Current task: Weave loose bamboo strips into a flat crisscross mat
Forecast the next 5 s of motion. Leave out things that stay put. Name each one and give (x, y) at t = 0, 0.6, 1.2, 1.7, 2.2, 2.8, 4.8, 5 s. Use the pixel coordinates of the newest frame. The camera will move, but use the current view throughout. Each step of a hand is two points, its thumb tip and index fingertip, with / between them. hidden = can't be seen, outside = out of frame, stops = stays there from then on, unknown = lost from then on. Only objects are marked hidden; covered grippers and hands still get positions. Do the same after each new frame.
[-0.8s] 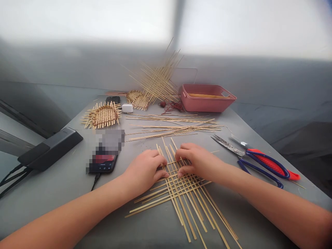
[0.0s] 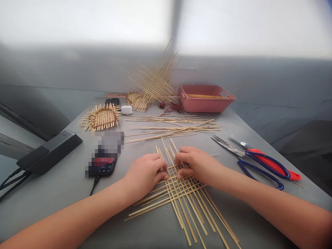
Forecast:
left hand: (166, 174)/(165, 173) (166, 174)/(168, 172) (166, 175)/(167, 178) (165, 174)/(167, 177) (159, 175)/(160, 174) (157, 173)/(158, 176) unknown

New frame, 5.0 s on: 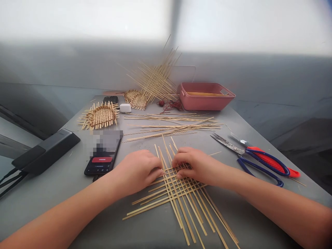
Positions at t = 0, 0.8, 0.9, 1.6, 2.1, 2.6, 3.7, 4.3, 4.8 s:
left hand: (162, 170)/(159, 172) (163, 149)/(155, 141) (164, 152)/(158, 143) (159, 147)/(154, 143) (161, 148)/(155, 143) (163, 149)/(158, 144) (164, 151)/(160, 149) stops
right hand: (177, 175)/(174, 170) (174, 156)/(175, 158) (175, 153)/(177, 154) (196, 124)/(191, 124) (198, 116)/(196, 118) (197, 120)/(193, 123) (195, 113)/(193, 115) (194, 112)/(193, 113) (196, 111)/(194, 112)

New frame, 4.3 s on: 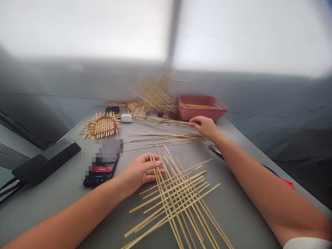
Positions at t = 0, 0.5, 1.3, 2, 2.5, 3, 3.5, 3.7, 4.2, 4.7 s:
thin bamboo strip: (179, 122) (179, 119) (183, 124) (181, 120) (189, 123) (184, 126) (187, 130) (198, 123) (196, 123) (197, 129)
left hand: (162, 161)/(159, 159) (162, 161)/(160, 159) (160, 161)/(156, 154) (157, 136)/(159, 124) (169, 126)/(169, 131) (174, 129)/(170, 138) (181, 129)/(173, 140) (195, 128)/(188, 134) (170, 134)/(179, 128) (162, 167)/(153, 153)
right hand: (191, 123)/(189, 124) (193, 122)/(190, 124) (194, 125)/(191, 127) (188, 120)/(187, 123) (179, 125)/(175, 129) (182, 128)/(177, 134) (185, 130)/(184, 135) (195, 115)/(194, 120) (198, 118)/(190, 116) (190, 125)/(183, 125)

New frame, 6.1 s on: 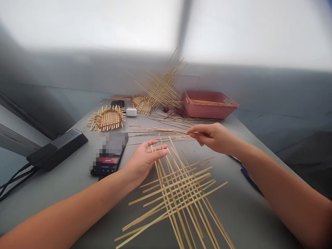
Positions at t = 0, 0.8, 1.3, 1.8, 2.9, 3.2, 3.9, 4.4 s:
thin bamboo strip: (200, 134) (205, 144) (200, 151) (198, 150) (197, 154) (195, 153) stops
left hand: (167, 149)/(158, 141) (169, 155)/(162, 147) (169, 155)/(162, 146) (167, 155)/(162, 147) (170, 157)/(163, 148) (172, 156)/(162, 148) (174, 156)/(160, 150) (173, 157)/(164, 152)
right hand: (191, 134)/(188, 136) (194, 148)/(195, 154) (188, 154)/(190, 160) (183, 153)/(185, 157) (184, 156)/(188, 162) (188, 154)/(184, 161) (186, 154)/(192, 159) (185, 156)/(187, 161)

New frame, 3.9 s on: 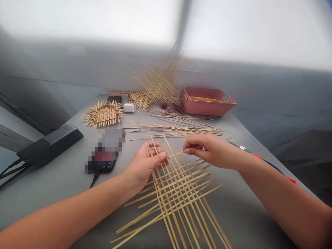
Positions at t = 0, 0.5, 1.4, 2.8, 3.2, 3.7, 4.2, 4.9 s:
woven bamboo mat: (176, 189) (176, 190) (181, 186) (181, 189) (181, 189) (184, 184) stops
left hand: (172, 152)/(158, 146) (171, 153)/(161, 148) (166, 154)/(159, 146) (162, 149)/(156, 145) (162, 149)/(157, 145) (165, 145)/(158, 144) (170, 152)/(167, 149) (169, 151)/(165, 149)
right hand: (184, 150)/(189, 155) (183, 152)/(184, 158) (185, 149)/(184, 152) (182, 151)/(182, 146) (185, 152)/(184, 146) (183, 149)/(184, 143) (185, 148)/(188, 144) (191, 148)/(192, 150)

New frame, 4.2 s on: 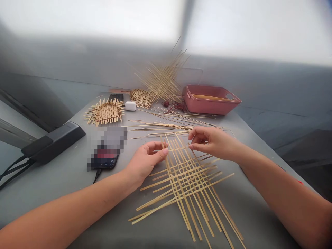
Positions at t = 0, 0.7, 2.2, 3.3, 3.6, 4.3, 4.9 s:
woven bamboo mat: (187, 179) (187, 180) (197, 189) (189, 181) (190, 180) (188, 184) (188, 183)
thin bamboo strip: (189, 146) (189, 146) (190, 154) (188, 146) (188, 146) (183, 149) (183, 149)
left hand: (172, 150)/(169, 147) (172, 149)/(167, 147) (172, 161)/(168, 159) (170, 145)/(160, 150) (169, 144)/(159, 149) (172, 149)/(161, 153) (173, 148)/(162, 152)
right hand: (188, 146)/(190, 142) (193, 147)/(194, 148) (193, 152)/(194, 147) (191, 149)/(194, 144) (192, 147)/(194, 144) (188, 149)/(185, 139) (190, 149)/(186, 139)

